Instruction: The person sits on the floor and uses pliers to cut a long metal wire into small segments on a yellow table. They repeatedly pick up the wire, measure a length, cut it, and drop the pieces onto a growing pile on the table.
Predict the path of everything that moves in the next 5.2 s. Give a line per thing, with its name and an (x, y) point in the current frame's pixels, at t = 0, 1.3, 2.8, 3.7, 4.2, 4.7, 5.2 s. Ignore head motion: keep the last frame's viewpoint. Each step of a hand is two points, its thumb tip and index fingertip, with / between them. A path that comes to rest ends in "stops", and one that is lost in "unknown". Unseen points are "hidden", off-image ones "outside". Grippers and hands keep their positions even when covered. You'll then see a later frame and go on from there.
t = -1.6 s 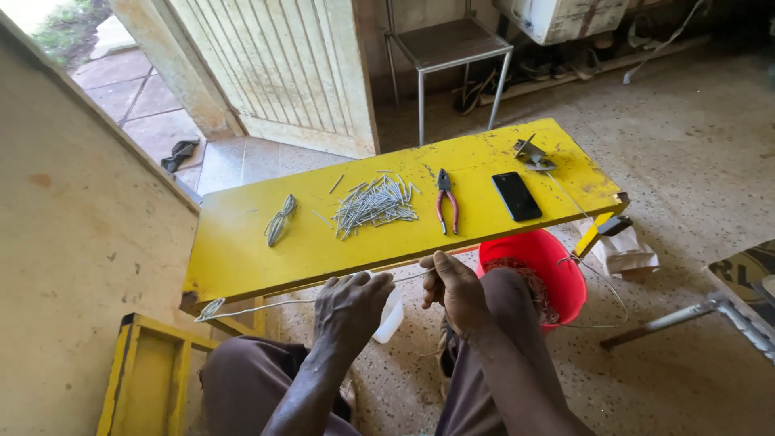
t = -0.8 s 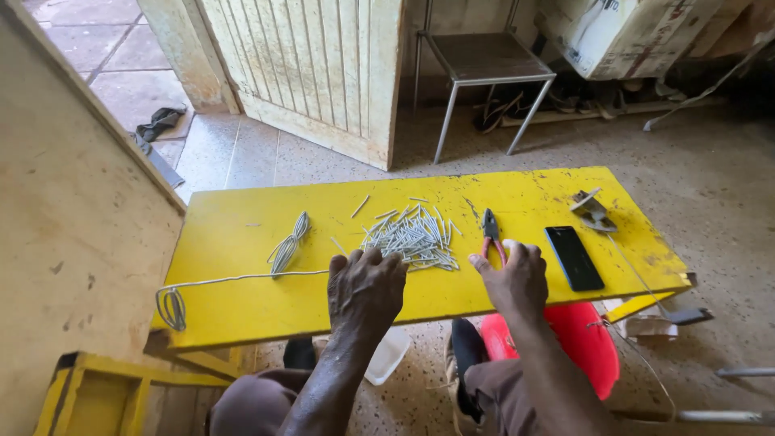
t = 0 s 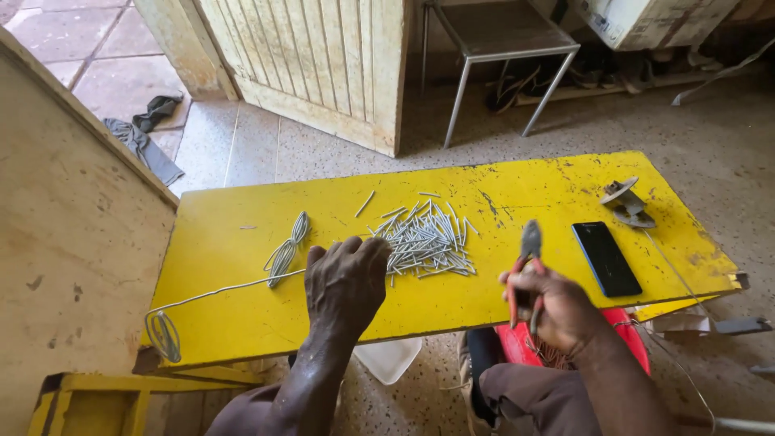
red-handled pliers: (529, 263) (438, 268) (429, 271) (419, 254) (417, 250) (412, 254) (425, 244)
long metal wire with a coiled end: (218, 291) (248, 337) (257, 333) (257, 312) (257, 310) (252, 327) (264, 312)
left hand: (388, 248)/(386, 250) (382, 245)/(382, 244) (398, 255)/(393, 275) (398, 236)/(390, 254) (394, 229)/(390, 246) (389, 235)/(387, 248) (389, 238)/(398, 229)
right hand: (512, 276)/(519, 272) (434, 303)/(439, 301) (429, 296)/(416, 292) (412, 273)/(432, 256) (404, 273)/(419, 280) (409, 274)/(422, 282) (412, 249)/(405, 276)

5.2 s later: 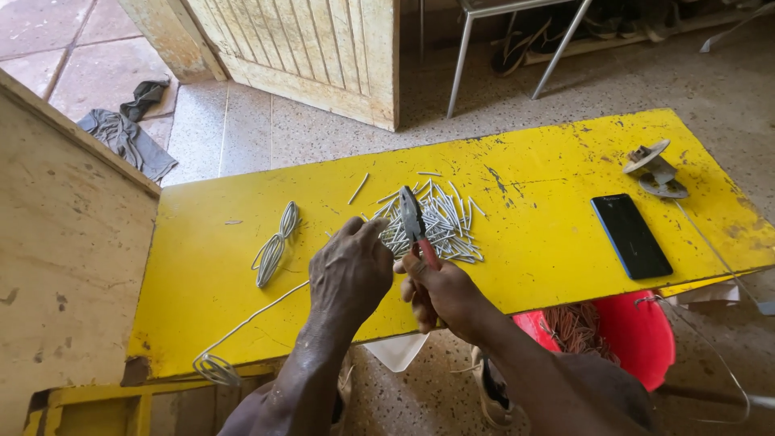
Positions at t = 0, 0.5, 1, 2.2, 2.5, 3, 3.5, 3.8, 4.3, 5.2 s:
red-handled pliers: (418, 241) (411, 251) (405, 257) (401, 250) (399, 250) (400, 248) (406, 251) (410, 255) (409, 257) (398, 257)
long metal wire with a coiled end: (240, 325) (245, 315) (225, 302) (228, 291) (225, 292) (222, 288) (231, 294) (232, 302) (229, 293) (256, 298)
left hand: (378, 235)/(388, 224) (358, 236)/(368, 226) (365, 222)/(374, 218) (366, 223)/(372, 231) (372, 222)/(376, 237) (367, 223)/(375, 234) (359, 228)/(373, 221) (348, 229)/(357, 222) (361, 219)/(367, 220) (365, 222)/(362, 239)
right hand: (403, 247)/(396, 275) (402, 268)/(396, 276) (398, 280)/(403, 284) (390, 275)/(393, 274) (390, 271)/(399, 271) (392, 262)/(406, 285) (387, 261)/(380, 291) (397, 270)/(399, 303) (395, 273)/(405, 292) (381, 274)/(388, 294)

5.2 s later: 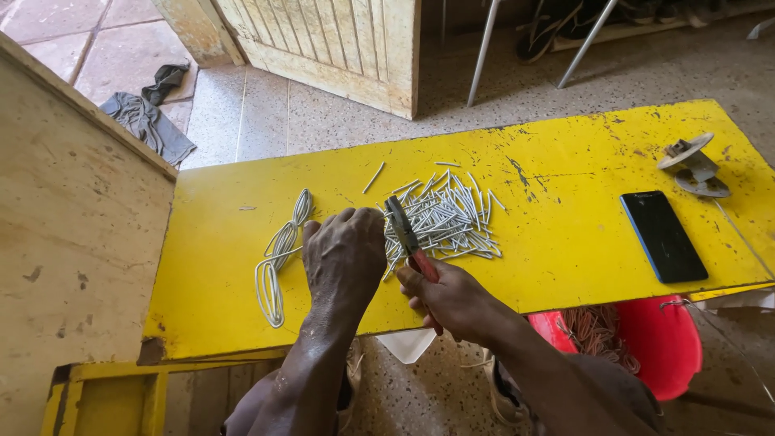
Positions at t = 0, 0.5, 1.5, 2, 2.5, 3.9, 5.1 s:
long metal wire with a coiled end: (268, 285) (282, 283) (277, 286) (289, 278) (296, 264) (372, 228) (368, 232)
left hand: (380, 211)/(376, 229) (391, 212)/(392, 226) (383, 209)/(389, 215) (359, 215)/(373, 206) (372, 209)/(378, 205) (385, 227)/(393, 215) (379, 230)/(387, 217)

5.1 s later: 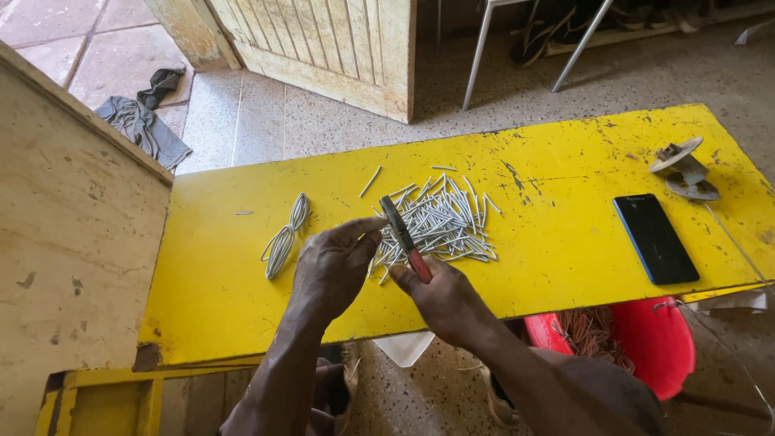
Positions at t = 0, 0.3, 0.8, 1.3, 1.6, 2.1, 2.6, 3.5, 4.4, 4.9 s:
red-handled pliers: (409, 248) (409, 249) (407, 253) (418, 244) (413, 249) (413, 245) (412, 243) (415, 244) (409, 258) (509, 216)
long metal wire with a coiled end: (364, 236) (363, 234) (352, 280) (365, 252) (384, 219) (390, 216) (389, 218) hidden (378, 249) (362, 244)
left hand: (376, 234)/(384, 221) (377, 231)/(384, 220) (350, 231)/(360, 216) (364, 221)/(371, 214) (370, 212)/(388, 228) (383, 214)/(400, 231) (377, 213)/(395, 232) (370, 209)/(385, 229) (383, 201)/(398, 213) (350, 211)/(375, 215)
right hand: (396, 263)/(409, 281) (397, 266)/(405, 282) (396, 276)/(394, 277) (403, 260)/(403, 274) (399, 263)/(400, 267) (398, 269)/(399, 266) (404, 262)/(409, 261) (404, 262)/(408, 292) (413, 291)/(383, 283) (501, 237)/(503, 227)

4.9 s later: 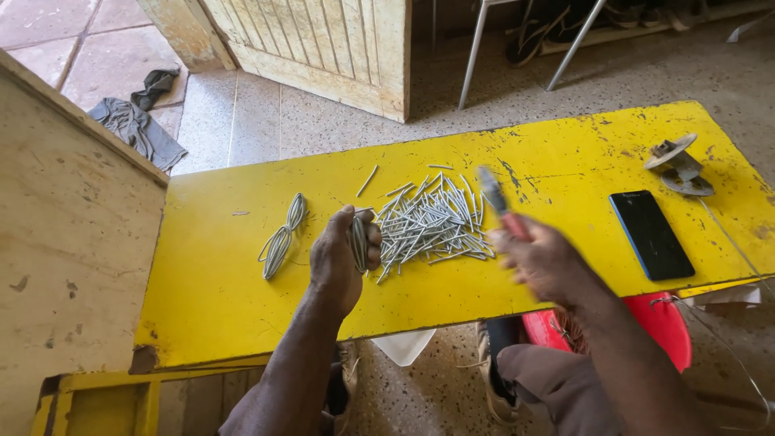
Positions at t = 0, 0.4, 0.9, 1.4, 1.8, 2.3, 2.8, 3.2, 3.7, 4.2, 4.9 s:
red-handled pliers: (505, 214) (555, 220) (574, 223) stops
long metal wire with a coiled end: (358, 243) (390, 244) (414, 258) (426, 249) (437, 247) (437, 249) (417, 281) (422, 264) (409, 270) (462, 303) (393, 266)
left hand: (347, 211)/(371, 214) (378, 222)/(405, 221) (411, 237)/(432, 234) (417, 239)/(431, 251) (432, 243)/(443, 259) (435, 256)/(434, 271) (419, 244)/(432, 283) (424, 241)/(422, 271) (392, 227)/(406, 234) (475, 320)/(466, 298) (365, 220)/(386, 229)
right hand: (497, 236)/(499, 226) (536, 240)/(569, 224) (442, 221)/(440, 279) (436, 233)/(439, 257) (443, 226)/(446, 251) (449, 229)/(464, 265) (444, 231)/(451, 259) (439, 231)/(446, 261) (468, 215)/(462, 244) (464, 217)/(456, 243) (448, 227)/(443, 235)

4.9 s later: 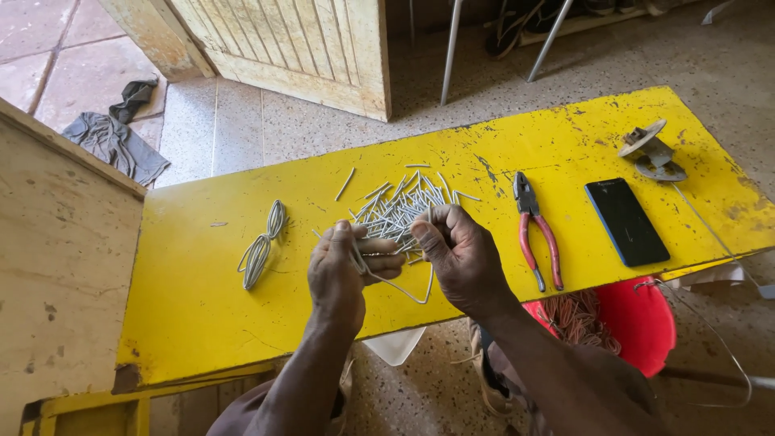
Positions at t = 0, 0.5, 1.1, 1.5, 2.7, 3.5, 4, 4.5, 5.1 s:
long metal wire with a coiled end: (369, 269) (429, 277) (436, 303) (422, 280) (430, 288) (470, 297) (456, 277) (444, 275) (429, 266)
left hand: (340, 224)/(362, 232) (416, 294)/(428, 287) (436, 307)/(421, 308) (432, 282)/(415, 283) (414, 294)/(424, 285) (465, 306)/(462, 313) (453, 291)/(451, 300) (439, 284)/(427, 296) (426, 279)/(411, 300)
right hand: (421, 227)/(418, 234) (436, 219)/(421, 223) (444, 231)/(427, 233) (461, 209)/(447, 212) (454, 226)/(443, 222) (575, 168)/(529, 201) (509, 170)/(480, 187) (490, 178)/(462, 195) (488, 178)/(482, 229)

